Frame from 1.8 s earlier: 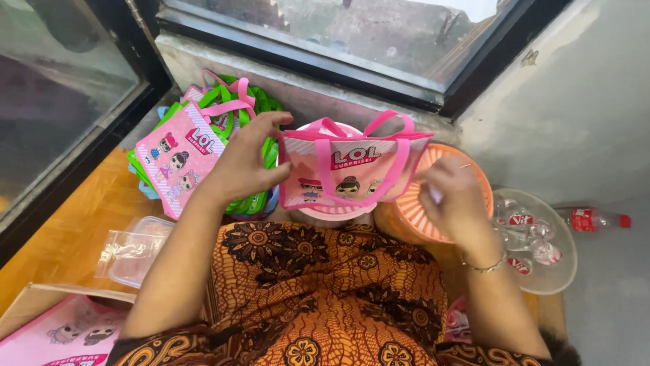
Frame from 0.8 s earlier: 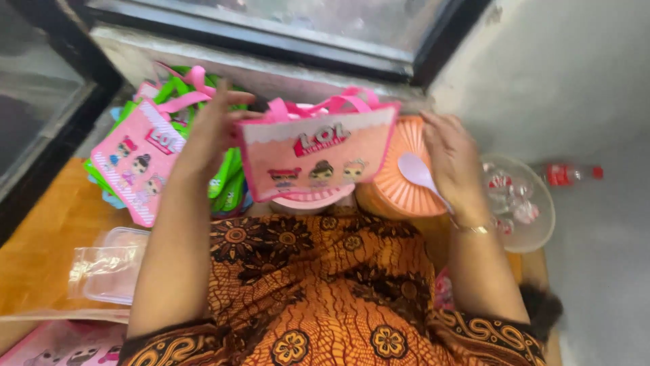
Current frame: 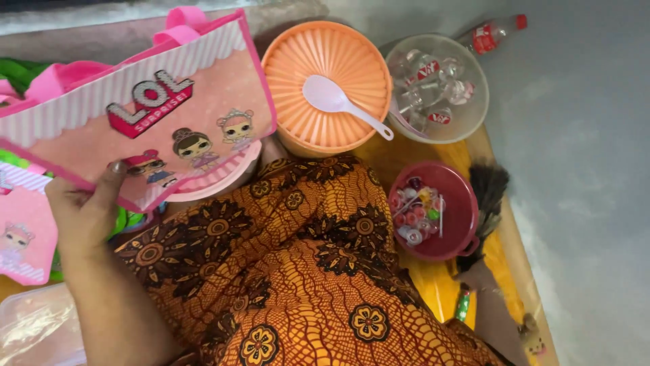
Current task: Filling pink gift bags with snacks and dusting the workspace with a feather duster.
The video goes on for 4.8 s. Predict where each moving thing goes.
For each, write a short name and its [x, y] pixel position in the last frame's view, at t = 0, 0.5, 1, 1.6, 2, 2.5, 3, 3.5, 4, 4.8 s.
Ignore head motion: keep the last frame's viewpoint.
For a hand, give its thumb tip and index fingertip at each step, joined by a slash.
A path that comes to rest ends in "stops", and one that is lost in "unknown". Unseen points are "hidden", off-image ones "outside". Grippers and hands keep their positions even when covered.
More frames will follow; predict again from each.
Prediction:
pink LOL gift bag: [157, 122] [159, 119] [108, 127] [100, 129] [119, 129] [108, 132] [33, 95] outside outside outside
feather duster: [481, 219] [530, 173] [204, 107] [202, 107] [211, 115] [173, 119] [128, 176] [246, 44] [144, 99] [124, 144]
left hand: [118, 165]/[110, 152] [114, 153]/[119, 142] [110, 182]/[129, 170] [109, 172]/[107, 139] [89, 165]/[85, 135] [87, 146]/[91, 128] outside outside outside outside
right hand: [452, 274]/[465, 259] [488, 220]/[492, 222] [285, 180]/[266, 155] [279, 185]/[259, 163] [281, 174]/[262, 152] [261, 199]/[242, 172] [277, 219]/[250, 202] [338, 116]/[317, 83] [267, 165]/[262, 134] [251, 177]/[242, 152]

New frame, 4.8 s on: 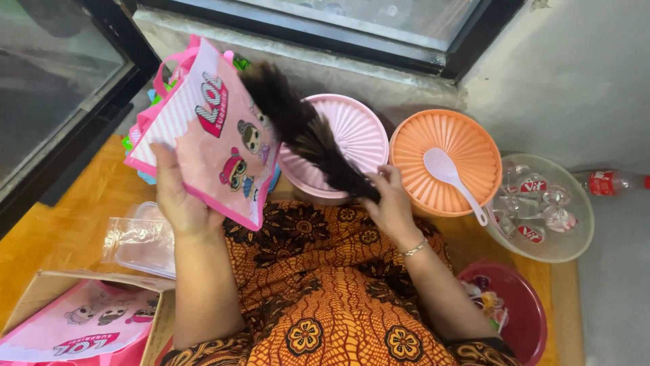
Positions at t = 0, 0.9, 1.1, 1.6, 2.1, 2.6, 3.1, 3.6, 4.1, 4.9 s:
pink LOL gift bag: [211, 132] [340, 141] [334, 140] [343, 144] [357, 122] [349, 146] [337, 105] [346, 134] [340, 136] [321, 139]
feather duster: [313, 137] [414, 118] [386, 126] [438, 141] [469, 166] [403, 168] [308, 135] [383, 123] [416, 179] [345, 117]
left hand: [147, 136]/[194, 114] [316, 126]/[315, 121] [309, 126]/[308, 113] [377, 100]/[344, 80] [346, 90]/[356, 104] [329, 91]/[330, 71] [317, 136]/[316, 116] [341, 134]/[336, 94] [319, 27]/[325, 31] [305, 128]/[314, 127]
right hand: [363, 201]/[366, 180] [430, 222]/[427, 199] [419, 214]/[414, 191] [453, 226]/[457, 208] [475, 249]/[481, 233] [426, 241]/[422, 225] [378, 232]/[368, 207] [414, 226]/[411, 197] [433, 256]/[432, 234] [365, 204]/[361, 180]

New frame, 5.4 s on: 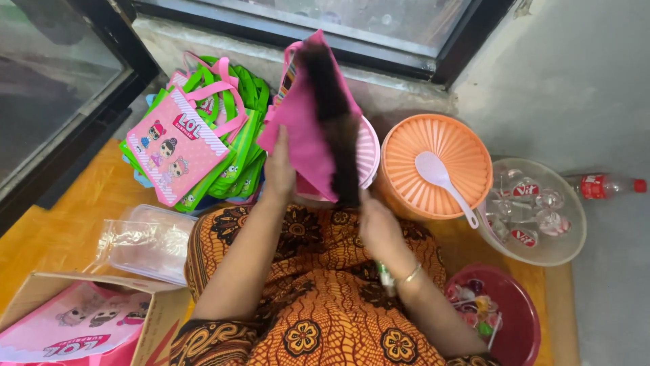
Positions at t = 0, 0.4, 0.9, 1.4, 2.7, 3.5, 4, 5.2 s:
pink LOL gift bag: [307, 124] [318, 109] [318, 111] [302, 109] [307, 125] [291, 125] [290, 131] [230, 101]
feather duster: [337, 127] [296, 147] [314, 141] [311, 147] [361, 184] [357, 131] [341, 124] [359, 164]
left hand: [297, 144]/[287, 130] [279, 138]/[296, 143] [305, 142]/[304, 149] [251, 123]/[274, 118] [309, 141]/[306, 148] [274, 144]/[276, 137] [278, 143]/[283, 141] [197, 126]/[219, 118]
right hand: [362, 214]/[360, 190] [356, 231]/[347, 204] [361, 232]/[352, 207] [366, 237]/[355, 208] [393, 248]/[384, 226] [381, 210]/[377, 190] [374, 198]/[369, 175] [392, 249]/[387, 220]

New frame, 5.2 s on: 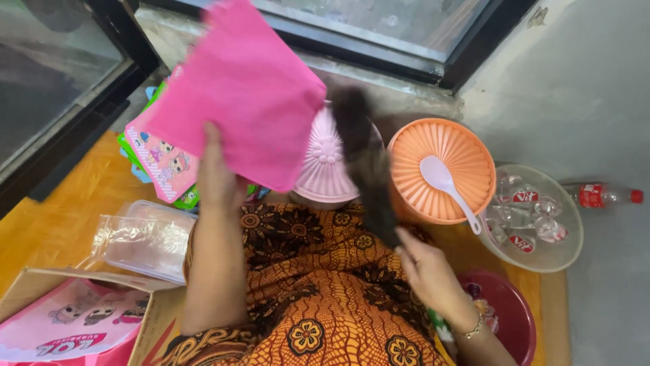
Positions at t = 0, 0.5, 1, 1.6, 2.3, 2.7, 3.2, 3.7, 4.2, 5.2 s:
pink LOL gift bag: [242, 100] [228, 106] [310, 126] [314, 131] [321, 130] [311, 140] [319, 134] [306, 129] [325, 137] [279, 95]
feather duster: [367, 168] [416, 146] [394, 163] [401, 142] [400, 134] [357, 147] [383, 162] [372, 141] [419, 155] [416, 168]
left hand: [208, 124]/[228, 115] [200, 130]/[221, 123] [288, 138]/[289, 132] [261, 123]/[264, 116] [272, 98]/[243, 79] [313, 101]/[308, 98] [322, 91]/[315, 92] [323, 97]/[316, 99] [339, 119]/[330, 106] [281, 60]/[271, 66]
right hand: [397, 254]/[393, 225] [419, 235]/[427, 209] [404, 236]/[404, 213] [406, 206]/[407, 183] [414, 210]/[413, 189] [389, 236]/[386, 209] [402, 234]/[398, 210] [416, 253]/[414, 224] [426, 231]/[431, 208] [423, 260]/[426, 233]

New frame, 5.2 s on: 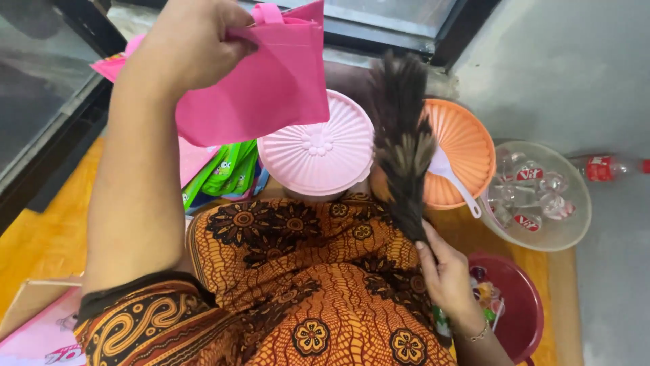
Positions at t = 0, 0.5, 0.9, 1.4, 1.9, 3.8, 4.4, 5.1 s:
pink LOL gift bag: [249, 86] [170, 134] [193, 144] [190, 168] [168, 231] outside [32, 344] [82, 321]
feather duster: [403, 153] [435, 114] [371, 143] [349, 101] [308, 106] [322, 115] stops
left hand: [247, 48]/[237, 56] [165, 86]/[153, 93] [186, 106]/[172, 112] [180, 121]/[160, 140] [191, 196]/[186, 198] unknown
right hand: [417, 247]/[418, 219] [455, 188]/[469, 157] [422, 199]/[408, 174] [393, 180]/[386, 152] [306, 207]/[308, 146] [48, 351]/[50, 345] [96, 343]/[103, 331] [134, 336]/[122, 319]

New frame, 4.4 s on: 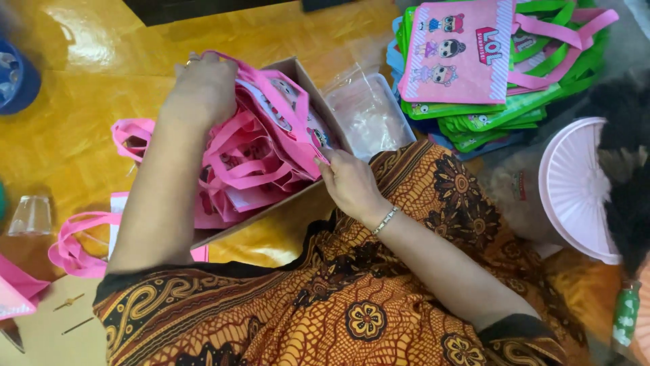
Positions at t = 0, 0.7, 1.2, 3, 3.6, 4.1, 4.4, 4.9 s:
pink LOL gift bag: [279, 114] [301, 130] [283, 103] [294, 106] stops
small clear plastic bag: [361, 105] [361, 105] [361, 105] [361, 105] [347, 107] [428, 116] [567, 254] [587, 291]
left hand: [216, 90]/[237, 73] [310, 104]/[278, 81] [371, 144]/[366, 112] [414, 56]/[408, 48] [353, 82]/[353, 87] [456, 96]/[454, 103] [622, 228]/[626, 234] [583, 280]/[586, 276]
right hand: [316, 161]/[320, 155] [328, 181]/[327, 159] [349, 193]/[347, 174] outside [570, 348]/[566, 337] [560, 332]/[559, 319] [605, 337]/[585, 280] [609, 320]/[604, 310]

